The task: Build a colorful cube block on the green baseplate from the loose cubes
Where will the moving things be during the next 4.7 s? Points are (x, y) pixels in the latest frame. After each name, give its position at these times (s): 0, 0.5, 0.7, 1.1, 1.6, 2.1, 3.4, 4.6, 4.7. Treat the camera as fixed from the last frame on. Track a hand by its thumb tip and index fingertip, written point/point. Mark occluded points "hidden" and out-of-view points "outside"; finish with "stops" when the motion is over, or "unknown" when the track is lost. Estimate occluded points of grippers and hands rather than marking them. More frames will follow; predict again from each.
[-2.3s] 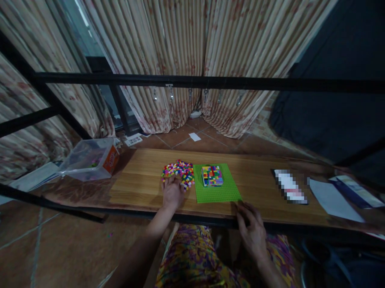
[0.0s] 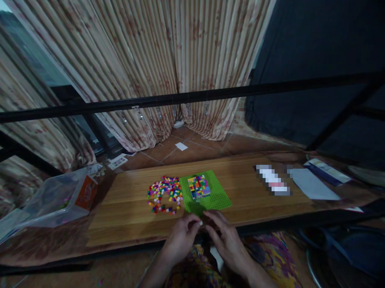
small white cube: (200, 223) (214, 198) (209, 189) (206, 185) (206, 186) hidden hidden hidden hidden
left hand: (199, 222)/(203, 226) (199, 207)/(199, 199) (197, 203)/(195, 192) (199, 199)/(199, 186) (202, 199)/(202, 187) (202, 199)/(202, 185) (201, 200)/(203, 187) (188, 204)/(186, 187) (174, 209)/(170, 193)
right hand: (209, 226)/(202, 214) (220, 203)/(217, 202) (215, 191)/(213, 191) (210, 185)/(206, 185) (210, 185)/(208, 186) (206, 182)/(206, 185) (208, 186)/(207, 187) (216, 186)/(215, 188) (214, 193)/(214, 195)

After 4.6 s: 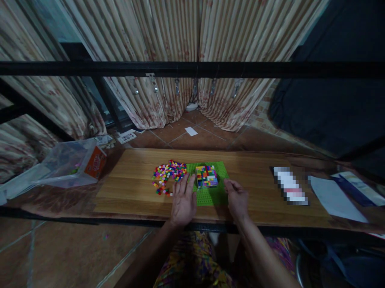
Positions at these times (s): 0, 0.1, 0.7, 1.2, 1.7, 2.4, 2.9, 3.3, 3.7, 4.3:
left hand: (193, 193)/(194, 176) (178, 195)/(176, 178) (158, 192)/(159, 181) (161, 190)/(160, 180) stops
right hand: (226, 180)/(224, 182) (223, 187)/(221, 188) (183, 196)/(179, 196) (220, 184)/(217, 182) (219, 177)/(218, 169) (216, 172)/(217, 170) (216, 173)/(217, 172) (217, 173)/(214, 173) stops

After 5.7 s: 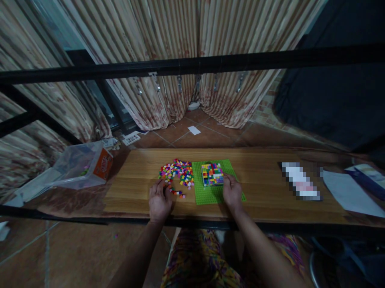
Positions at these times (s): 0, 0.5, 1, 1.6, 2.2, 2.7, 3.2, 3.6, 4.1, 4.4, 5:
green baseplate with colorful block: (217, 182) (216, 182) (228, 185) stops
small red cube: hidden hidden hidden hidden (212, 190) (224, 175) (224, 175) hidden hidden hidden hidden
right hand: (226, 177)/(220, 175) (201, 182)/(223, 167) (213, 183)/(237, 172) (188, 189)/(189, 189) (212, 192)/(210, 192) (227, 178)/(225, 177) (227, 177)/(224, 177) (230, 176)/(230, 172) (228, 173)/(233, 168) (228, 174)/(232, 167) (190, 197)/(185, 195)

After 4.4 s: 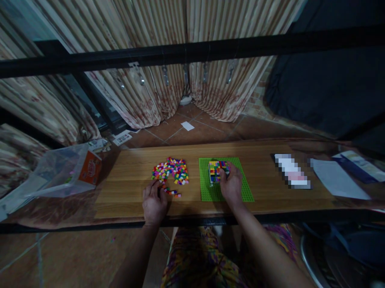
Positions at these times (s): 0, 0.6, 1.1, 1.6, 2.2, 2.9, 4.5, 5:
small orange cube: hidden (178, 196) (182, 191) (218, 171) (218, 171) hidden hidden hidden
right hand: (222, 169)/(226, 162) (185, 196)/(180, 194) (184, 194)/(181, 197) (219, 176)/(217, 174) (221, 173)/(219, 172) (220, 170)/(222, 168) unknown

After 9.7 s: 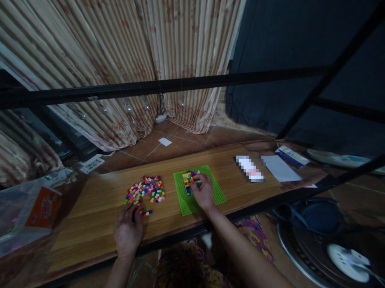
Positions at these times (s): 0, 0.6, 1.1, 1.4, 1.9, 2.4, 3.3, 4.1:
small white cube: hidden hidden hidden hidden (153, 212) (159, 219) (161, 212) (160, 211)
left hand: (138, 211)/(138, 207) (139, 211)/(138, 206) (138, 213)/(140, 207) (138, 213)/(139, 207) (138, 218)/(137, 208) (159, 221)/(162, 218) (161, 215)/(163, 214) (161, 215)/(163, 213)
right hand: (194, 182)/(193, 178) (188, 180)/(193, 172) (165, 209)/(159, 203) (148, 217)/(145, 218) (157, 212)/(151, 206) (162, 218)/(157, 209) (193, 186)/(182, 180) (186, 191)/(180, 190)

